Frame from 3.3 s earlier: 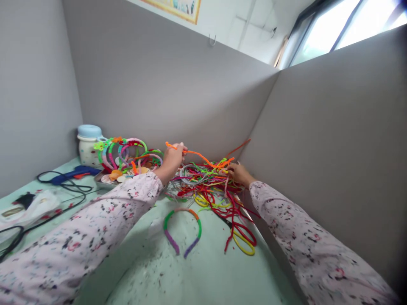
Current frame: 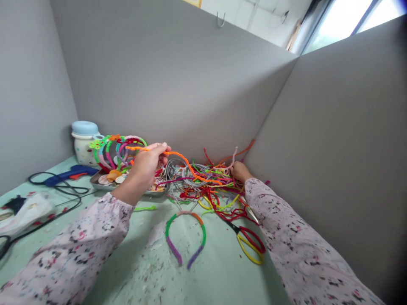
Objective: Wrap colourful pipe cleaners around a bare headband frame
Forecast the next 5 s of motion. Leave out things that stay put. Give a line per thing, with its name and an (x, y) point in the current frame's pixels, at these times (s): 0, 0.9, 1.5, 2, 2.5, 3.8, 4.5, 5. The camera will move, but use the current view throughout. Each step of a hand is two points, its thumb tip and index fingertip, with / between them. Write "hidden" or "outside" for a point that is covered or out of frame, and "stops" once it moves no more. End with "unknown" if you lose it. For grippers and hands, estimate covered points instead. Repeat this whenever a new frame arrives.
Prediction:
orange pipe cleaner: (176, 154) (158, 167) (165, 161) (166, 161) (168, 158) (170, 158) (181, 210) (184, 237)
pale pink pipe cleaner: (232, 164) (238, 152) (234, 142) (230, 148) (243, 160) hidden hidden hidden
left hand: (167, 145)/(170, 150) (170, 149)/(175, 150) (183, 159)/(182, 160) (184, 162)/(185, 160) (184, 161)/(185, 160) (185, 162)/(187, 165) (191, 168)/(192, 170) (190, 183)/(194, 188)
right hand: (228, 166)/(228, 165) (231, 151)/(229, 154) (233, 139)/(231, 142) (226, 149)/(224, 153) (238, 163)/(243, 163) (225, 170)/(223, 169) (184, 215)/(176, 223) (182, 235)/(183, 243)

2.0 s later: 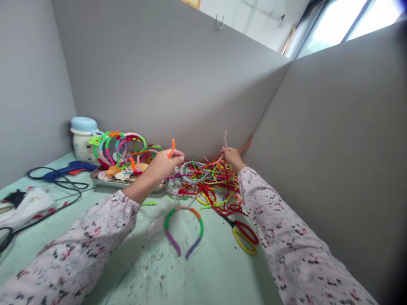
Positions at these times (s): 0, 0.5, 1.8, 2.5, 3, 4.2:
orange pipe cleaner: (169, 158) (171, 156) (172, 156) (183, 202) (184, 226) (209, 214)
pale pink pipe cleaner: (226, 147) (237, 159) hidden hidden hidden hidden
left hand: (185, 160)/(186, 157) (186, 159)/(186, 158) (187, 159)/(187, 163) (192, 165)/(193, 167) (189, 179)/(193, 184) (184, 177)/(187, 176)
right hand: (222, 148)/(220, 152) (233, 162)/(237, 162) (220, 168)/(218, 167) (186, 206)/(178, 214) (183, 224)/(183, 232) (211, 215)/(215, 226)

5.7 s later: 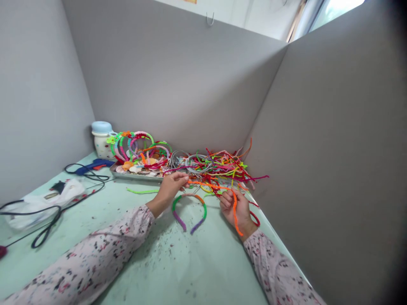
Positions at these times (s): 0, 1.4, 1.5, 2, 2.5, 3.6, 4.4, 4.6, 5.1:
left hand: (190, 178)/(189, 177) (207, 208)/(209, 211) (206, 209)/(207, 213) (205, 212)/(203, 219) (208, 211)/(204, 219) (211, 213)/(209, 216) (209, 207)/(211, 212) (210, 212)/(213, 213) (210, 213)/(208, 214)
right hand: (231, 189)/(233, 197) (212, 197)/(212, 206) (211, 197)/(212, 206) (210, 197)/(213, 209) (212, 196)/(211, 206) (218, 194)/(216, 198) stops

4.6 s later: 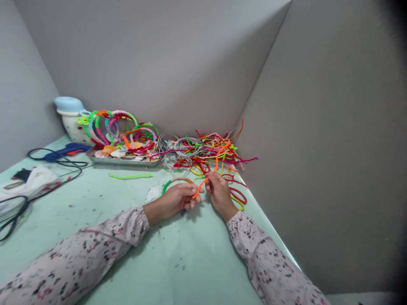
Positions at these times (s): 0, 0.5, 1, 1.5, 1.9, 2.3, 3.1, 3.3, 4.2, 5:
orange pipe cleaner: (216, 169) (216, 168) (215, 166) (215, 166) (214, 167) (221, 169) (217, 171) (212, 177) (206, 178) (204, 179)
left hand: (199, 192)/(202, 192) (199, 192)/(197, 193) (197, 197)/(202, 189) (198, 191)/(201, 187) (199, 191)/(202, 193) (199, 192)/(198, 190) (194, 199)/(200, 195) (198, 203)/(203, 199) (199, 188)/(198, 192) (200, 189)/(197, 193)
right hand: (210, 172)/(207, 177) (209, 173)/(206, 179) (210, 170)/(211, 182) (211, 169)/(211, 178) (210, 171)/(209, 178) (215, 170)/(214, 176) (217, 168)/(218, 175) (214, 169)/(215, 175) (208, 175)/(207, 175) (207, 172)/(210, 181)

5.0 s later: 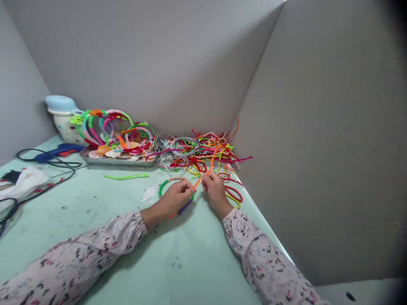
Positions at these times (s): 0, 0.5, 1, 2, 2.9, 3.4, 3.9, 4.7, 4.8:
orange pipe cleaner: (199, 180) (194, 184) (193, 189) (196, 206) (203, 207) (203, 198) (209, 188) (208, 175) (208, 175)
left hand: (195, 191)/(192, 194) (196, 187)/(191, 194) (197, 190)/(192, 195) (190, 177)/(191, 183) (180, 170)/(182, 174) (178, 172)/(180, 169) (179, 172)/(180, 173) (183, 175)/(186, 174) (185, 174)/(188, 174)
right hand: (202, 174)/(205, 182) (198, 178)/(196, 181) (203, 174)/(205, 181) (195, 186)/(192, 193) (193, 192)/(197, 203) (195, 185)/(192, 188) (204, 182)/(204, 178) (208, 173)/(209, 176) (207, 173)/(209, 177)

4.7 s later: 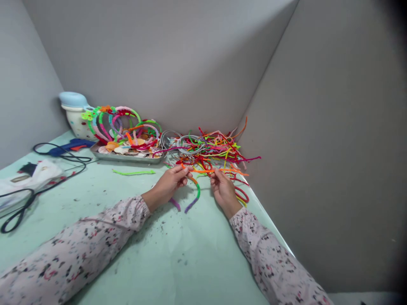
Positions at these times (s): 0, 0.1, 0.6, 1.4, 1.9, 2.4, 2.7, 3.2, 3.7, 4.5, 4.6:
left hand: (190, 170)/(193, 169) (192, 169)/(195, 169) (197, 183)/(201, 174) (195, 182)/(200, 186) (195, 181)/(200, 183) (199, 185)/(196, 193) (194, 182)/(191, 185) (199, 180)/(196, 187) (195, 180)/(200, 184) (189, 182)/(192, 183) (189, 180)/(192, 182)
right hand: (215, 169)/(216, 172) (214, 169)/(216, 173) (215, 169)/(216, 173) (212, 171)/(209, 176) (210, 173)/(206, 174) (210, 169)/(211, 177) (210, 169)/(210, 176) (205, 173)/(201, 173) (213, 170)/(210, 175) stops

